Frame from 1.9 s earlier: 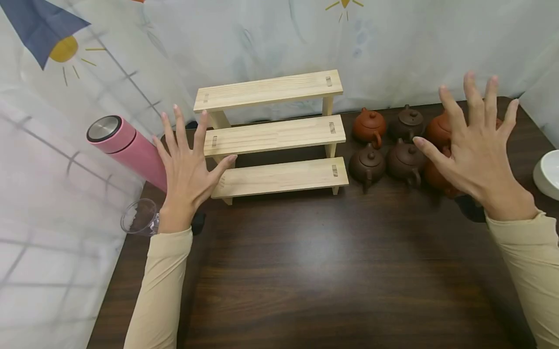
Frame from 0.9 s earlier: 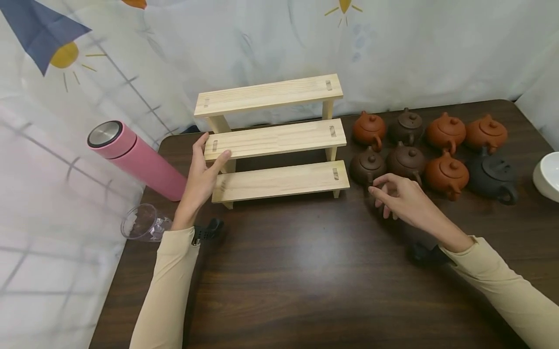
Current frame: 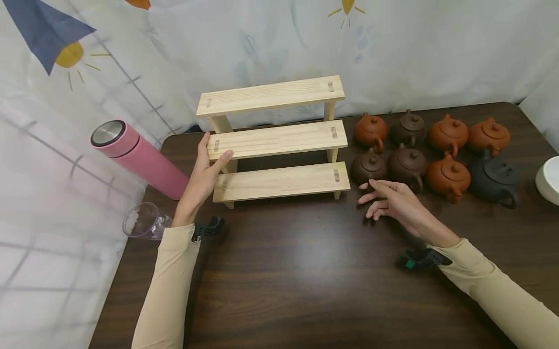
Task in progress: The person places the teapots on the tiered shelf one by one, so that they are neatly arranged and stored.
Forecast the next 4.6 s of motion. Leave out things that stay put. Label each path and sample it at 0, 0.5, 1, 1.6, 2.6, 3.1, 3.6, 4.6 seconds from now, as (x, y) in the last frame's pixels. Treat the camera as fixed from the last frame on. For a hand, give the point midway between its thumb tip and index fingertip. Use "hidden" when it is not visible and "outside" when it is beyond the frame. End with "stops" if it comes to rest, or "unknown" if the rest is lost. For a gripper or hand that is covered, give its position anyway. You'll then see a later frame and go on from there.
small dark brown clay teapot: (369, 167) (368, 168) (375, 163) (362, 128) (237, 100) (224, 88) stops
right hand: (358, 184) (360, 186) (371, 185) (377, 148) (243, 109) (217, 99) (212, 98) (216, 103)

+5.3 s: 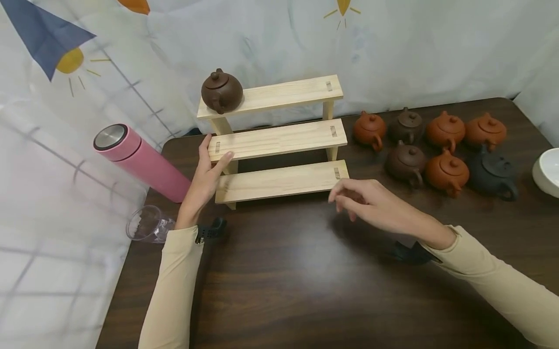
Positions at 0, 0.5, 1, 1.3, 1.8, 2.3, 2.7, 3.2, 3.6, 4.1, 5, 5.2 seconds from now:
round dark brown clay teapot: (406, 162) (406, 162) (406, 162) (406, 162) (406, 162) (405, 162) (407, 165) (405, 146) (343, 116) (278, 83) (270, 82) (268, 82)
right hand: (327, 202) (412, 187) (416, 180) (409, 184) (400, 181) (402, 184) (406, 190) (401, 178) (348, 147) (281, 106) (267, 97) (262, 98)

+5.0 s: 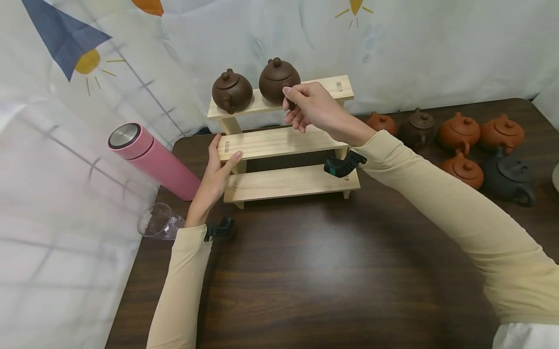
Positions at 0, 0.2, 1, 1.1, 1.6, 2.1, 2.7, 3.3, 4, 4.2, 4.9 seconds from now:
right hand: (276, 98) (272, 99) (266, 100) (270, 100) (315, 146) (395, 182) (488, 176) (469, 194) (466, 188) (462, 190) (458, 193)

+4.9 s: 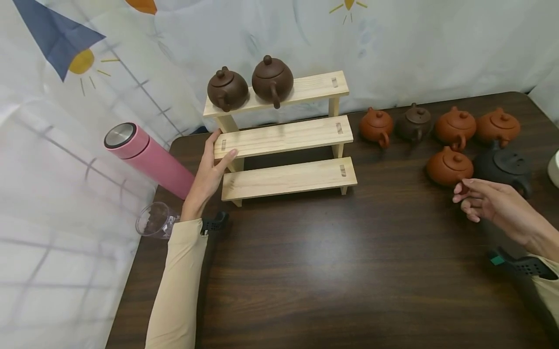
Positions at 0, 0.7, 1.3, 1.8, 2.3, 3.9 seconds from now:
round orange clay teapot: (450, 168) (445, 111) (355, 54) (325, 63) (319, 70) (316, 71)
right hand: (455, 187) (462, 130) (369, 69) (331, 75) (321, 79) (364, 106)

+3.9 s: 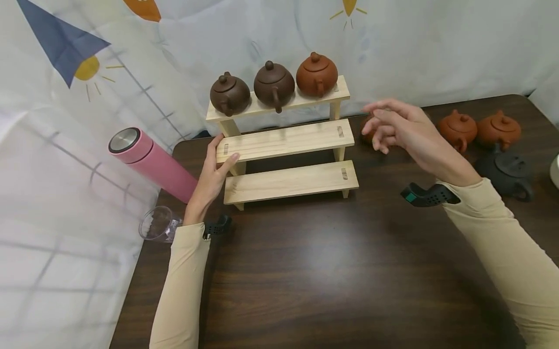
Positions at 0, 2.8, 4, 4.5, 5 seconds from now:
black clay teapot: (505, 173) (501, 173) (420, 150) (310, 159) (260, 151)
right hand: (364, 110) (507, 194) (446, 179) (333, 177) (270, 167)

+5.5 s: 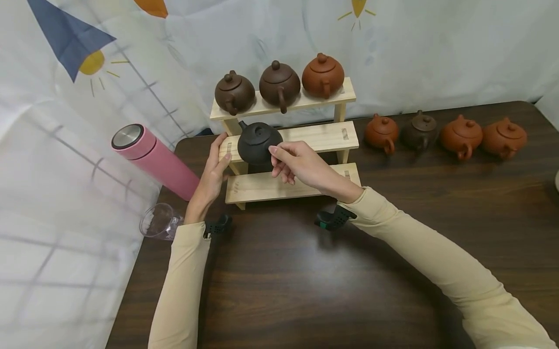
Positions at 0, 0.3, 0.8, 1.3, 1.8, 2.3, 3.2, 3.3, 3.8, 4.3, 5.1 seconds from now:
small orange clay teapot: (382, 132) (382, 132) (382, 132) (382, 132) (382, 132) (382, 132) (382, 132) (382, 132) (381, 131) (380, 131) (386, 113)
right hand: (263, 157) (255, 162) (234, 162) (230, 165) (262, 165) (367, 141) (385, 148) (381, 147) (373, 144) (376, 146) (394, 140)

